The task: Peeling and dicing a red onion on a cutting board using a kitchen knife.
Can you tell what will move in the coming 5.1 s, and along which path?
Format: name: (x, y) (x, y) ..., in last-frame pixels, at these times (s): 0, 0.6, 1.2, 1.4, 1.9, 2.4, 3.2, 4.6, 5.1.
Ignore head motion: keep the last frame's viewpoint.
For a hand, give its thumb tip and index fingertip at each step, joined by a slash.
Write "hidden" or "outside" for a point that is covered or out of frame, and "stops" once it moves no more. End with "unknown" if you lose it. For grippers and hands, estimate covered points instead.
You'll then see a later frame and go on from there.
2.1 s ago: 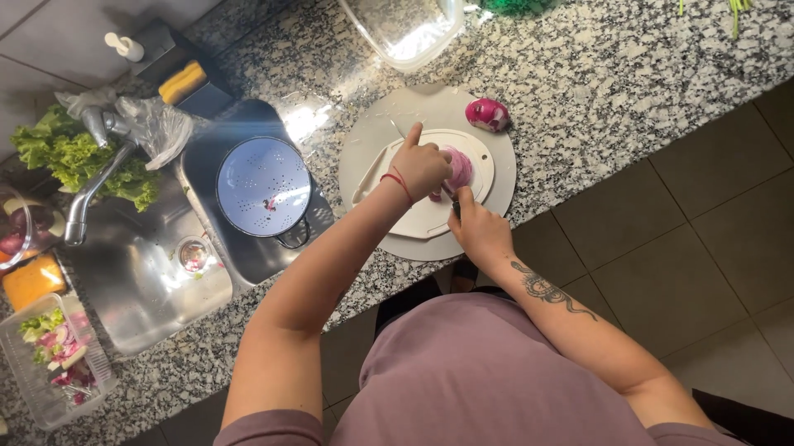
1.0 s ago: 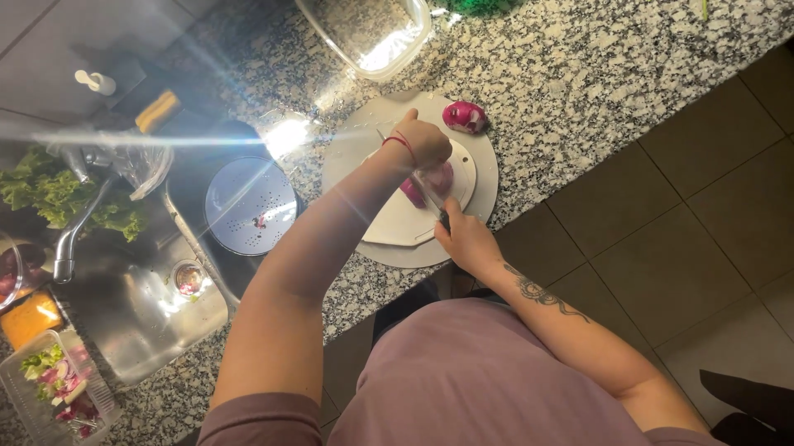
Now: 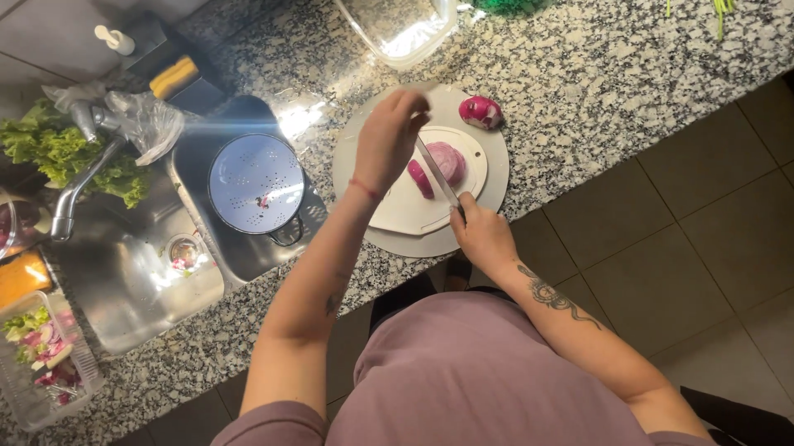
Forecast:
kitchen knife with black handle: (440, 180) (429, 179) (425, 170) (422, 166) (430, 166) (439, 177) (436, 192) (430, 179) (416, 169)
left hand: (430, 118)/(427, 108) (426, 185)/(418, 170) (426, 182)/(416, 166) (426, 184)/(417, 168) (429, 183)/(413, 140) (429, 185)/(436, 175) (429, 160)/(446, 153) (422, 188)/(415, 171) (421, 186)/(412, 171)
right hand: (452, 211)/(460, 207) (446, 215)/(455, 215) (439, 203)/(448, 196) (433, 202)/(441, 194) (446, 206)/(455, 198) (454, 200)/(457, 192) (464, 226)/(464, 211) (446, 223)/(454, 222) (431, 203)/(437, 204)

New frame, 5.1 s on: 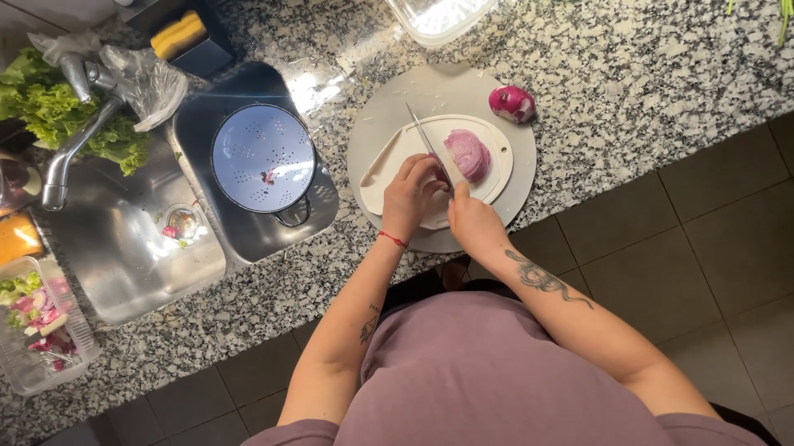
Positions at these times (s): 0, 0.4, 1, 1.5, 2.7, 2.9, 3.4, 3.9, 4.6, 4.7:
kitchen knife with black handle: (440, 162) (445, 172) (468, 177) (510, 129) (462, 179) (453, 181) (452, 180) (453, 176) (444, 164) (448, 175)
peeled red onion half being sliced: (460, 157) (461, 159) (478, 160) (470, 167) (461, 166) stops
left hand: (444, 182)/(438, 165) (447, 184)/(438, 166) (450, 178)/(479, 143) (447, 146)/(468, 136) (442, 183)/(439, 169) (442, 185)/(439, 170) stops
right hand: (453, 201)/(459, 202) (461, 212)/(469, 213) (483, 205)/(493, 178) (522, 183)/(534, 166) (483, 222)/(491, 221) (475, 223)/(482, 224) (467, 224)/(478, 228) (466, 223)/(476, 225) (457, 208)/(466, 209) (465, 221)/(475, 216)

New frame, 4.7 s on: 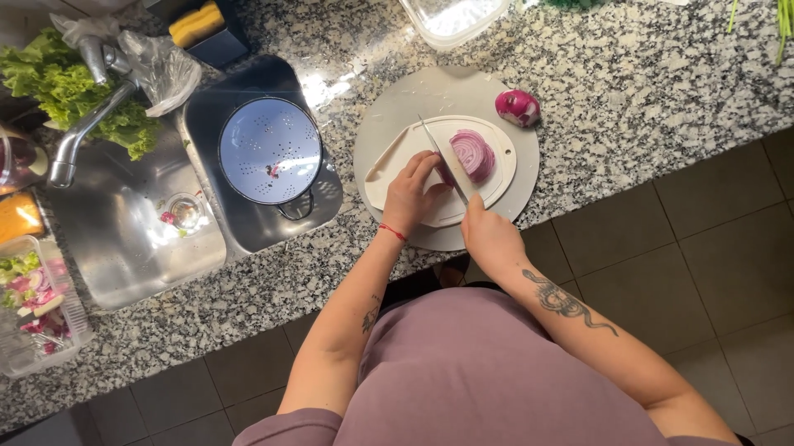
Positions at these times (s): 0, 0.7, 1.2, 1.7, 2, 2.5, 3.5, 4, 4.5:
kitchen knife with black handle: (454, 170) (451, 165) (456, 173) (472, 158) (481, 175) (530, 163) (528, 168) (511, 176) (510, 171)
peeled red onion half being sliced: (466, 157) (468, 157) (468, 157) (476, 156) (476, 156) (474, 158) (479, 170) (481, 161) (475, 157)
left hand: (446, 186)/(441, 161) (445, 183)/(441, 160) (443, 184)/(440, 163) (447, 186)/(436, 151) (441, 162)/(485, 110) (458, 179)/(484, 123) (468, 178)/(497, 161) (472, 178)/(488, 148) (450, 178)/(476, 122)
right hand: (469, 215)/(479, 212) (463, 211)/(474, 200) (465, 221)/(474, 211) (484, 196)/(487, 209) (488, 199)/(499, 200) (532, 209)/(535, 215) (526, 212)/(536, 210) (517, 217)/(527, 213) (518, 210)/(527, 208)

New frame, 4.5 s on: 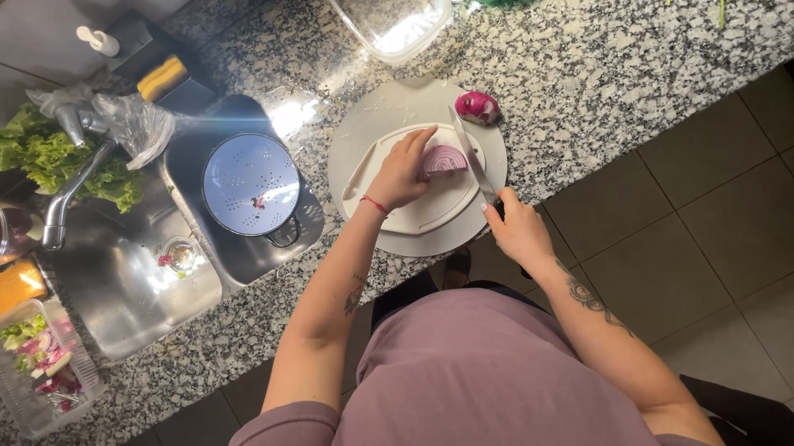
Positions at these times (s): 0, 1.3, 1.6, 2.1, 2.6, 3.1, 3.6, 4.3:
kitchen knife with black handle: (476, 168) (483, 179) (472, 167) (467, 170) (469, 171) (465, 162) (440, 166) (448, 171)
left hand: (423, 184)/(437, 127) (434, 183)/(450, 160) (447, 177)/(438, 145) (439, 181)/(441, 141) (450, 173)/(448, 147) (434, 182)/(421, 148) (437, 175)/(426, 157) (426, 152)/(434, 143)
right hand: (489, 205)/(500, 202) (491, 217)/(505, 211) (482, 207)/(497, 199) (480, 208)/(492, 202) (481, 208)/(492, 202) (479, 208)/(491, 206) (459, 209)/(469, 207) (463, 205)/(474, 188)

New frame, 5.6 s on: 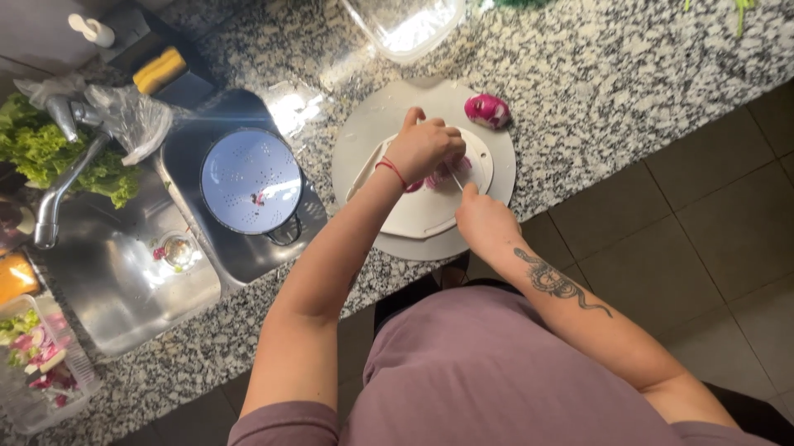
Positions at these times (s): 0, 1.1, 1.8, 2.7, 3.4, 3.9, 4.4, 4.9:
kitchen knife with black handle: (455, 178) (471, 140) (497, 150) (497, 150) (497, 150) (497, 150) (497, 150) (480, 146)
left hand: (443, 153)/(457, 153) (437, 178)/(420, 158) (449, 183)/(429, 167) (442, 195)/(438, 166) (432, 199)/(436, 177) (442, 197)/(440, 180) (449, 185)/(436, 165) (371, 179)/(369, 163)
right hand: (465, 207)/(475, 202) (504, 183)/(508, 171) (460, 167)/(457, 152) (466, 188)/(452, 163) (463, 174)/(447, 153) (461, 174)/(443, 147) (465, 168)/(439, 145) (507, 158)/(502, 132)

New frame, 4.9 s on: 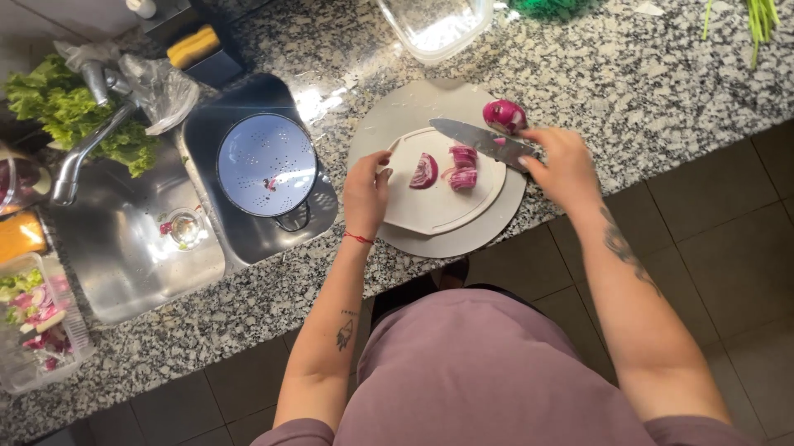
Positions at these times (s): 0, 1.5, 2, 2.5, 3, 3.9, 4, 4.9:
kitchen knife with black handle: (499, 147) (458, 165) (459, 185) (458, 194) (450, 191) (454, 201) (455, 198) (451, 225)
peeled red onion half being sliced: (457, 168) (457, 168) (448, 170) (452, 172) (441, 174) (447, 180) (446, 180) (440, 179)
left hand: (388, 169)/(389, 153) (403, 200)/(392, 169) (417, 184)/(421, 170) (413, 178)/(413, 187) (417, 183)/(407, 166) (430, 200)/(429, 187) (429, 200)/(428, 189) (412, 205)/(415, 190)
right hand: (523, 162)/(522, 135) (487, 210)/(486, 205) (485, 222)/(487, 217) (483, 229)/(491, 230) (473, 227)/(481, 229) (472, 230)/(475, 236) (474, 229)/(476, 235) (467, 258)/(471, 262)

